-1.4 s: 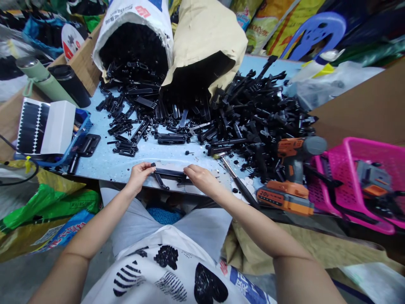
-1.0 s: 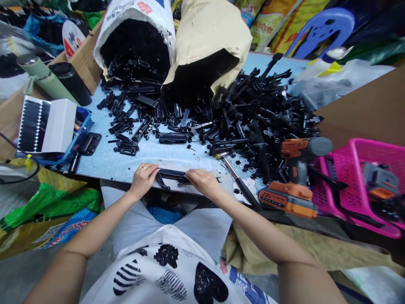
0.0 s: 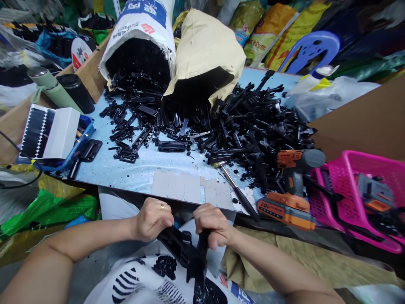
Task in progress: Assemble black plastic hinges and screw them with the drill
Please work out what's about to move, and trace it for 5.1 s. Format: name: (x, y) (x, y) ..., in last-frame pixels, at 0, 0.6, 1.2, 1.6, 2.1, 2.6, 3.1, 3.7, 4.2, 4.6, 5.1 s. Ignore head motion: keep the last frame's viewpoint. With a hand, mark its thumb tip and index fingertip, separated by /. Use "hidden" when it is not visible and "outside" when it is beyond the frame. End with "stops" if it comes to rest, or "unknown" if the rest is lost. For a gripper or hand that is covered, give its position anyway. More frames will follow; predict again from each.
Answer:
black plastic hinge assembly: (187, 252) (174, 210) (191, 219) (167, 152) stops
black plastic hinge channel: hidden hidden hidden (212, 113) (188, 144) (186, 175) (182, 182) (185, 183) (158, 204) (181, 183) (185, 179)
short black plastic link: hidden hidden hidden hidden (113, 129) (158, 175) (162, 174) (172, 176) (164, 182) (172, 183) (175, 186)
left hand: (169, 223)/(172, 230) (171, 197)/(161, 197) (179, 228)/(192, 200) (182, 158)/(176, 149) (124, 132)/(117, 131) (157, 183)/(155, 175) (166, 176)/(164, 167) (173, 179)/(177, 170) (164, 162)/(171, 158) (163, 161)/(169, 161) (171, 187)/(169, 192)
right hand: (214, 253)/(201, 238) (191, 205)/(198, 204) (173, 176)/(173, 163) (207, 116)/(212, 118) (192, 149)/(191, 140) (183, 179)/(190, 166) (181, 178)/(180, 166) (184, 177)/(179, 164) (164, 211)/(157, 198) (176, 179)/(175, 178) (176, 192)/(183, 180)

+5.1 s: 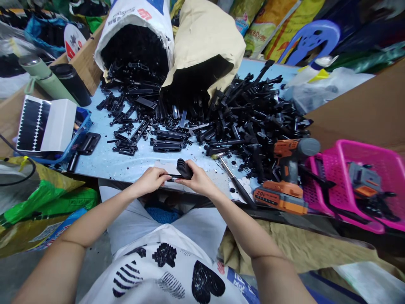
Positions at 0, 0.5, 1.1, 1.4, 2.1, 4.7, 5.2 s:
black plastic hinge channel: (185, 170) (193, 169) (197, 177) outside (247, 165) (190, 179) (186, 169)
short black plastic link: (175, 177) (175, 177) (182, 189) (361, 166) hidden hidden hidden
short black plastic link: hidden hidden hidden hidden (122, 135) (130, 129) (165, 158)
left hand: (171, 178)/(169, 183) (173, 177)/(170, 186) (179, 192)/(172, 200) (177, 177)/(176, 168) (128, 134)/(127, 129) (134, 131)/(129, 126) (165, 157)/(168, 153)
right hand: (176, 182)/(182, 171) (181, 172)/(183, 164) (190, 194)/(191, 179) (357, 176)/(383, 179) (233, 167)/(246, 154) (215, 226)/(218, 229) (182, 160)/(179, 151)

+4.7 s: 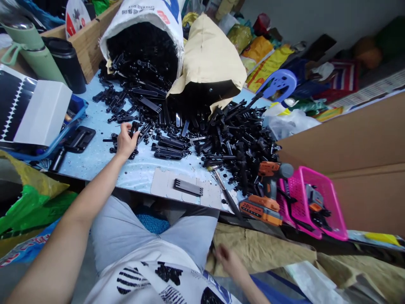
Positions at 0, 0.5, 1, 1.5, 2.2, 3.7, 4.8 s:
black plastic hinge channel: (188, 187) (186, 178) (189, 175) (193, 176) (189, 173) (174, 179) (165, 181)
short black plastic link: (134, 129) (170, 165) (181, 172) (186, 174) (187, 170) hidden (152, 178)
long black plastic hinge arm: hidden hidden hidden hidden hidden (202, 134) (188, 193)
left hand: (138, 132)/(132, 125) (174, 166)/(174, 161) (186, 179)/(188, 168) (191, 181)/(198, 170) (191, 177)/(196, 165) (170, 177)/(178, 174) (187, 198)/(184, 180)
right hand: (212, 237)/(213, 238) (190, 171)/(185, 161) (192, 181)/(189, 164) (196, 185)/(199, 165) (195, 183)/(198, 161) (203, 137)/(200, 138) (192, 198)/(195, 194)

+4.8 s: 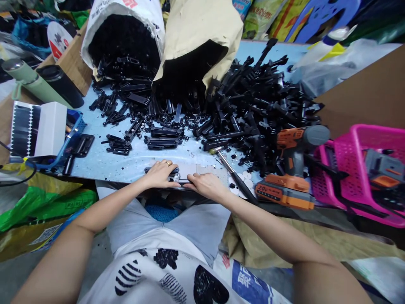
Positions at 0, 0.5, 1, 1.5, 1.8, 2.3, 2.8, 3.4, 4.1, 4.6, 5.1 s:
black plastic hinge channel: (161, 172) (159, 172) (160, 173) (165, 172) (165, 172) (164, 173) (164, 173) (170, 171) (174, 256) (163, 163) (160, 152)
short black plastic link: (147, 171) (145, 171) (146, 172) (155, 184) (155, 184) (154, 183) (156, 185) (159, 206) (166, 256) hidden hidden
long black plastic hinge arm: (188, 182) (185, 179) (186, 176) (190, 174) (190, 174) (190, 174) (192, 174) (190, 173) (204, 256) hidden hidden
black plastic hinge channel: (178, 112) (178, 112) (178, 112) (178, 112) (178, 112) (178, 112) (178, 112) (178, 112) (178, 112) (177, 114) (190, 114)
left hand: (180, 186)/(178, 168) (178, 184)/(174, 170) (178, 182)/(173, 170) (142, 137)/(143, 134) (138, 142)/(140, 142) (142, 172)/(147, 177) (151, 177)/(154, 170) (169, 183)/(171, 170) (154, 246)/(172, 236) (171, 169)/(173, 159) (118, 120)/(117, 119)
right hand: (185, 185)/(192, 182) (183, 181)/(190, 177) (184, 179)/(190, 173) (186, 154)/(187, 152) (189, 137)/(190, 140) (187, 153)/(189, 152) (179, 166)/(179, 167) (187, 180)/(190, 169) (203, 247)/(185, 237) (176, 119)/(182, 111) (190, 104)/(186, 111)

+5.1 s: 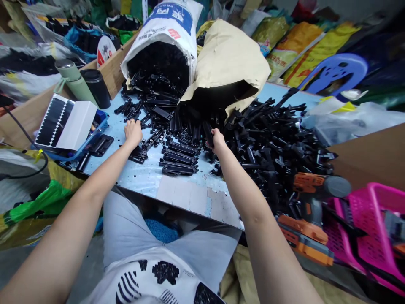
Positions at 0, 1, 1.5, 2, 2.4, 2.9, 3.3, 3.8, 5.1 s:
black plastic hinge channel: (209, 135) (188, 189) (193, 183) (192, 185) (186, 194) (177, 188) stops
short black plastic link: (133, 123) (181, 177) (184, 184) (187, 183) (178, 183) (168, 183) (162, 183) (162, 186) (167, 196)
long black plastic hinge arm: hidden hidden hidden hidden (246, 139) (236, 159) (207, 208) (202, 203) (206, 194)
left hand: (141, 127)/(139, 125) (180, 179)/(184, 175) (184, 187)/(188, 176) (184, 184)/(188, 174) (178, 191)/(188, 184) (178, 190)/(182, 183) (187, 193)/(189, 188) (190, 206)/(189, 189) (159, 170)/(158, 164)
right hand: (212, 127)/(207, 133) (189, 195)/(189, 181) (193, 189)/(190, 173) (188, 190)/(189, 172) (241, 144)/(246, 142) (231, 165)/(233, 166) (209, 214)/(211, 207) (200, 206)/(204, 202) unknown

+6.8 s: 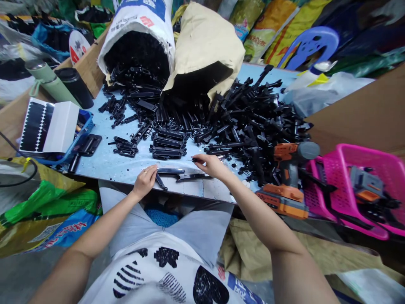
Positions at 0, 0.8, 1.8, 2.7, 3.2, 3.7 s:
black plastic hinge channel: (170, 171) (169, 171) (193, 217) (180, 173) (182, 173) (177, 173)
long black plastic hinge arm: (194, 177) (190, 176) (209, 219) (187, 168) (186, 167) (182, 168)
left hand: (155, 172)/(159, 168) (157, 173)/(159, 166) (173, 215)/(192, 200) (174, 174)/(173, 167) (173, 173)/(174, 171) (173, 174)/(172, 166)
right hand: (197, 163)/(192, 159) (183, 173)/(183, 167) unknown

